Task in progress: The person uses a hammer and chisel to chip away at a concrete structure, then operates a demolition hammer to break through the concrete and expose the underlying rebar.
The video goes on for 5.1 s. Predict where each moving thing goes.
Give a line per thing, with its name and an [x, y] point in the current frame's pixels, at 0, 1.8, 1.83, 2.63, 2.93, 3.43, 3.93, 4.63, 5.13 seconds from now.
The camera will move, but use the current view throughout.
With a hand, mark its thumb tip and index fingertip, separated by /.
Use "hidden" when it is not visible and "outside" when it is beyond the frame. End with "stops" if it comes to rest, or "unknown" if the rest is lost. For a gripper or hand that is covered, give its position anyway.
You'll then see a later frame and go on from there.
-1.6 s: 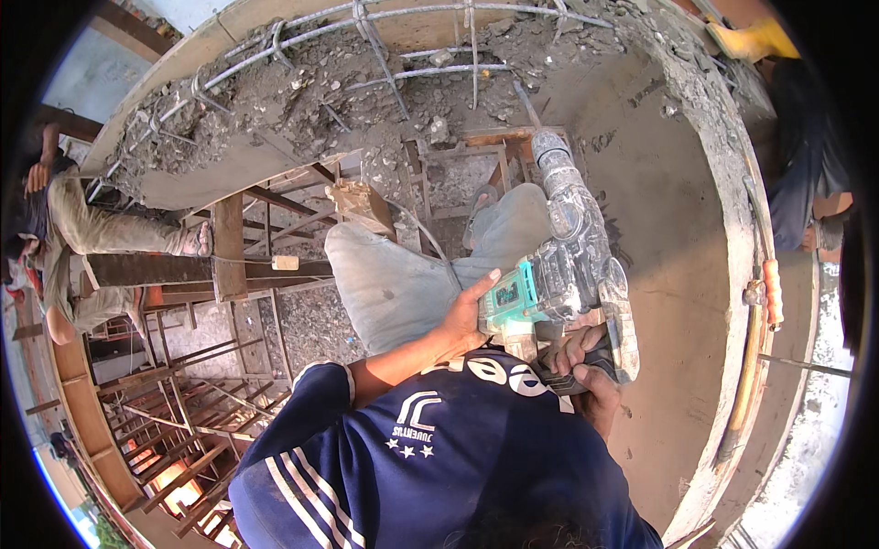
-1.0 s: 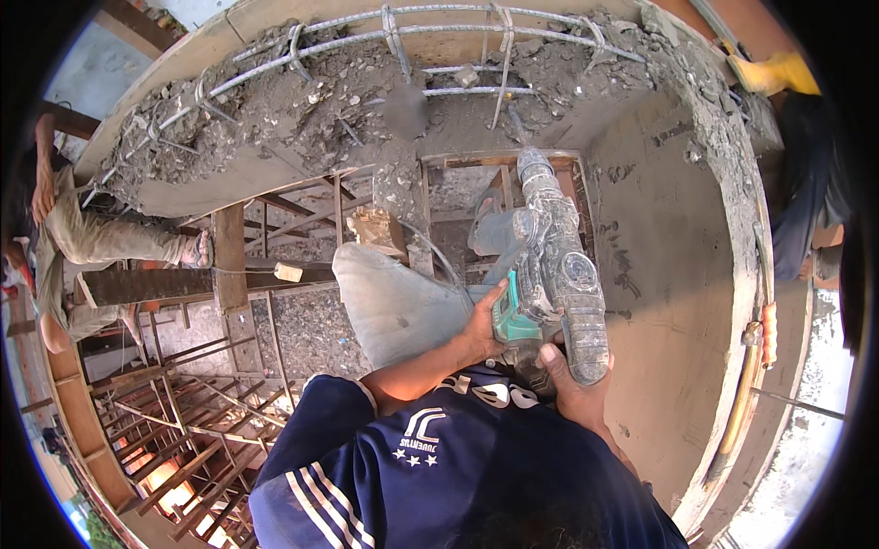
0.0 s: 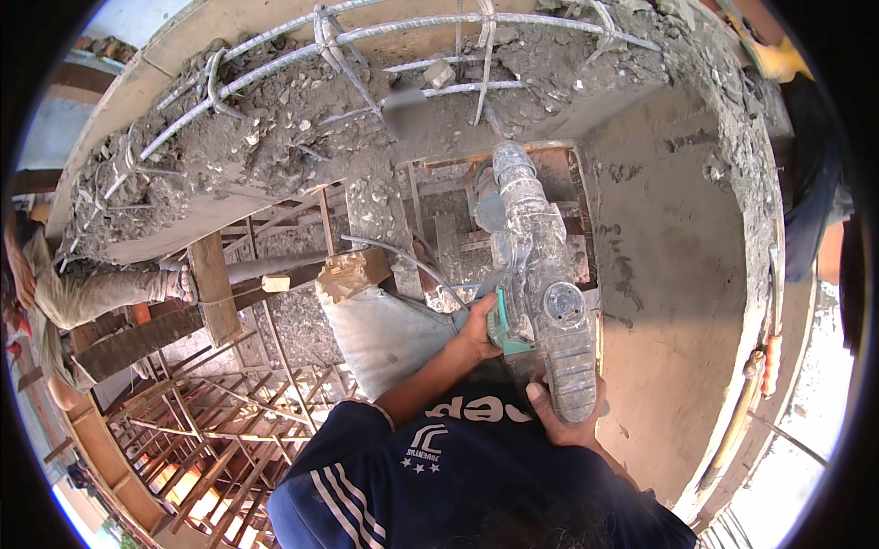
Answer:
teal and grey demolition hammer: [544, 281] [564, 293] [571, 298] [590, 351] [582, 335] [574, 330] [569, 326] [567, 313] [569, 308]
left hand: [498, 291]/[528, 293] [511, 354]/[487, 320] [509, 354]/[490, 326] [517, 350]/[510, 347] [514, 339]/[503, 336] [505, 341]/[491, 335] [501, 341]/[487, 334] [500, 329]/[484, 325] [504, 324]/[486, 318]
right hand: [528, 390]/[540, 373] [603, 357]/[595, 338] [609, 367]/[602, 346] [607, 429]/[607, 408] [596, 411]/[594, 395] [586, 407]/[583, 403] [580, 405]/[577, 397] [585, 392]/[580, 384] [590, 386]/[585, 380]

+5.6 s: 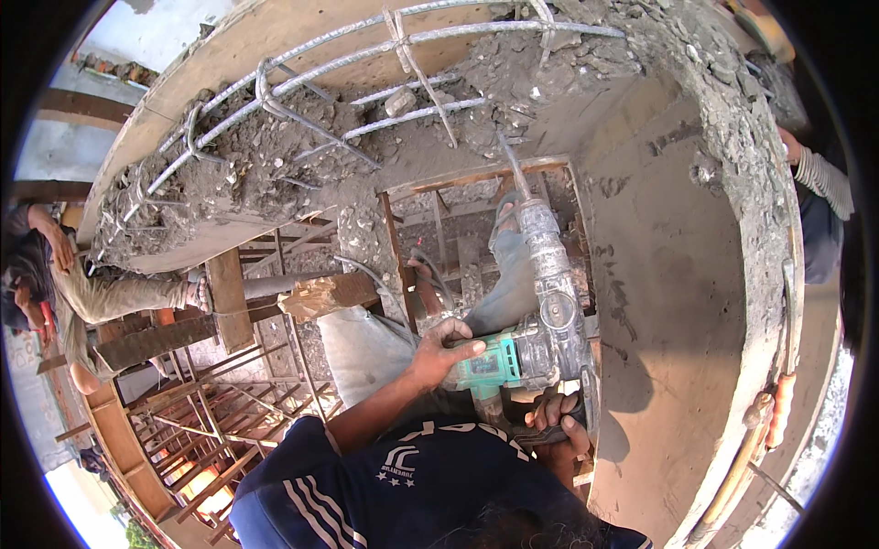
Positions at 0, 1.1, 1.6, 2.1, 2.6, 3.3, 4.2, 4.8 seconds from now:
teal and grey demolition hammer: [555, 334] [545, 309] [572, 301] [574, 271] [573, 331] [531, 301] [498, 283] [434, 299]
left hand: [480, 347]/[469, 340] [482, 327]/[457, 320] [500, 369]/[497, 337] [510, 340]/[521, 306] [506, 415]/[521, 367] [504, 394]/[540, 342] [510, 362]/[543, 305] [487, 365]/[503, 320]
right hand: [568, 422]/[565, 408] [569, 383]/[562, 373] [616, 379]/[609, 360] [619, 374]/[619, 345] [606, 437]/[602, 409] [530, 416]/[538, 392] [483, 392]/[491, 370] [411, 396]/[423, 374]

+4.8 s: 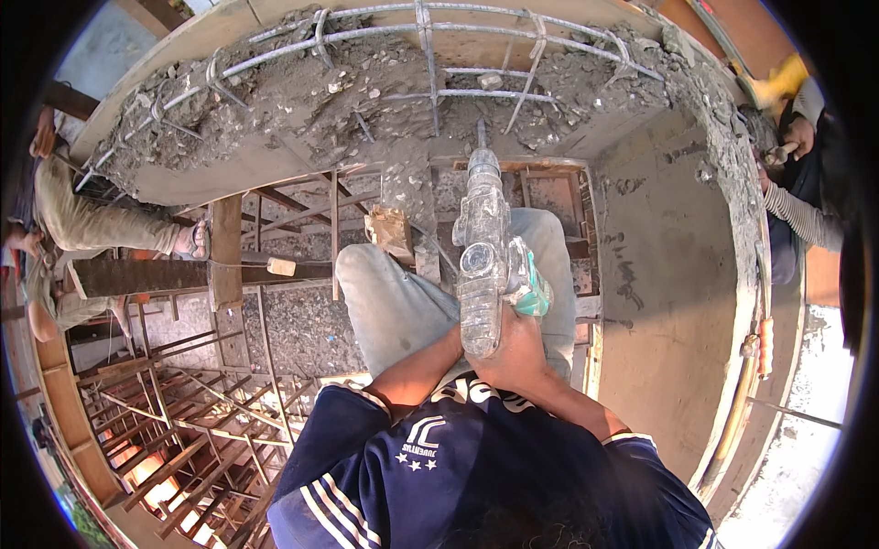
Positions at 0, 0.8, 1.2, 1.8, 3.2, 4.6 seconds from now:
teal and grey demolition hammer: [486, 251] [561, 298] [534, 296] [484, 292] [444, 268] [428, 262]
left hand: [522, 320]/[530, 286] [562, 374]/[580, 327] [530, 367]/[553, 314] [387, 259]/[384, 262] [383, 195]/[388, 221] unknown
right hand: [470, 335]/[484, 313] [592, 411]/[592, 396] [553, 417]/[557, 403] [488, 416]/[502, 377] [427, 379]/[446, 337] [405, 379]/[408, 327]

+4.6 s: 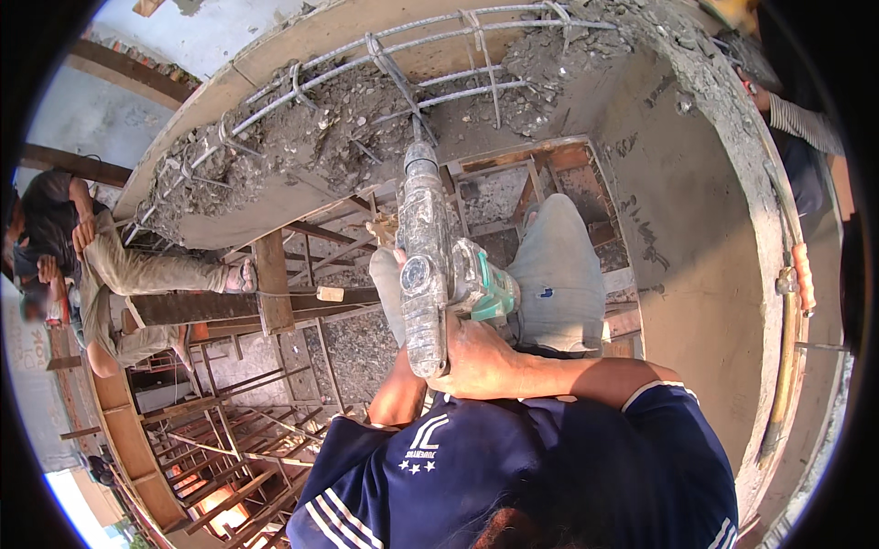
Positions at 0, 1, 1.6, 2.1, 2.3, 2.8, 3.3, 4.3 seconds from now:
teal and grey demolition hammer: [431, 257] [422, 297] [533, 267] [533, 268] [520, 268] [490, 268] [472, 275] [447, 263]
right hand: [423, 365]/[423, 318] [426, 445]/[406, 421] [564, 355]/[575, 327] [570, 359]/[586, 336] [558, 365]/[569, 339] [525, 371]/[533, 346] [496, 383]/[515, 347] [481, 358]/[489, 337]

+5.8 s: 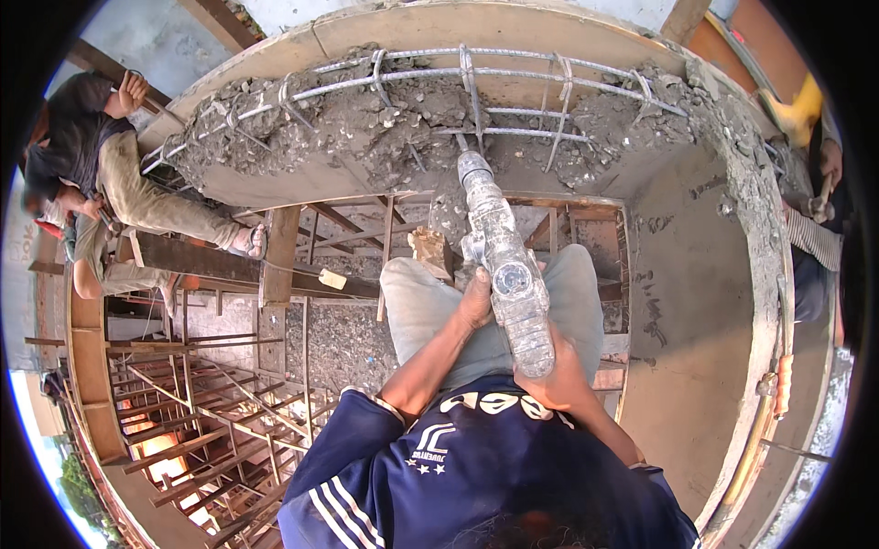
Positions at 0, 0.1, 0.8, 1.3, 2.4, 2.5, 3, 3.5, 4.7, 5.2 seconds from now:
teal and grey demolition hammer: [503, 258] [505, 255] [562, 301] [536, 305] [584, 294] stops
broken grey concrete chunk: hidden hidden hidden hidden [453, 102] [453, 102] [440, 87] [463, 178] hidden hidden
left hand: [470, 271]/[524, 250] [478, 275]/[528, 256] [545, 342]/[554, 298] [533, 339]/[558, 305] [525, 311]/[522, 272] [493, 217]/[477, 180] [458, 98]/[447, 59] [464, 197]/[450, 184] [462, 146]/[454, 114] [455, 116]/[458, 92]
right hand: [510, 374]/[521, 319] [515, 376]/[525, 324] [574, 422]/[574, 397] [585, 406]/[581, 369] [584, 402]/[599, 375] [582, 402]/[598, 373] [580, 408]/[602, 365] [583, 409]/[594, 366] [586, 403]/[598, 361] [592, 397]/[603, 352]

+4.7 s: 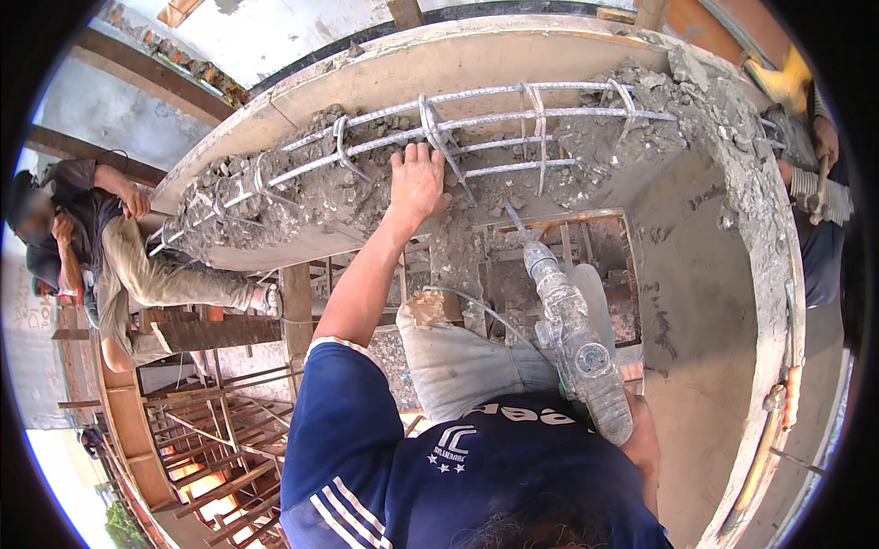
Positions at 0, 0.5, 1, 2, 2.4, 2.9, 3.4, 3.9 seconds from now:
left hand: [441, 190]/[426, 158] [430, 156]/[428, 129] [441, 192]/[439, 179] [523, 195]/[511, 175] [535, 193]/[538, 170] [536, 208]/[544, 173] [513, 213]/[504, 196] [517, 205]/[500, 192]
right hand: [584, 438]/[596, 394] [589, 433]/[600, 387] [592, 437]/[600, 392] [602, 435]/[607, 397] [599, 442]/[604, 395] [603, 445]/[608, 391] [597, 440]/[602, 396] [599, 438]/[602, 406]

